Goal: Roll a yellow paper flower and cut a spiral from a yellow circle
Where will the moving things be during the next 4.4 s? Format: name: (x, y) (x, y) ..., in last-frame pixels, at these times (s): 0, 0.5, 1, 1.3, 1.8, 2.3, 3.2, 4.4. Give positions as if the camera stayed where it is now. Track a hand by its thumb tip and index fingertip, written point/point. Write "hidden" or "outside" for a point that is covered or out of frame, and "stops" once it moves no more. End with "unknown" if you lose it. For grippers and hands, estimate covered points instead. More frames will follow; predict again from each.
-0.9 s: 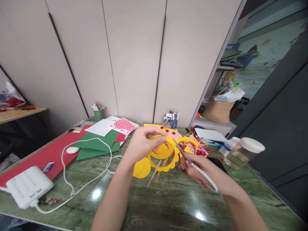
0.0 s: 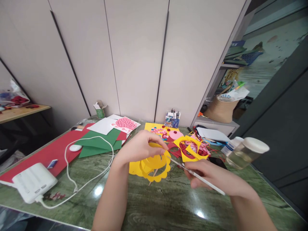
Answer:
yellow scalloped paper spiral: (155, 163) (153, 165) (159, 156) (172, 148) (181, 147) (180, 147) (171, 150) (154, 165)
red and white scissors: (194, 175) (193, 176) (195, 169) (199, 164) (200, 163) (200, 163) (198, 165) (194, 174)
left hand: (164, 151)/(167, 151) (163, 156)/(168, 157) (166, 145)/(169, 145) (175, 135)/(174, 134) (180, 136)/(180, 133) (179, 136)/(179, 133) (172, 137)/(170, 133) (162, 154)/(166, 155)
right hand: (190, 185)/(194, 184) (187, 188)/(194, 186) (188, 178)/(185, 176) (199, 168)/(183, 169) (196, 162)/(185, 163) (196, 163)/(187, 166) (193, 168)/(189, 171) (190, 185)/(197, 184)

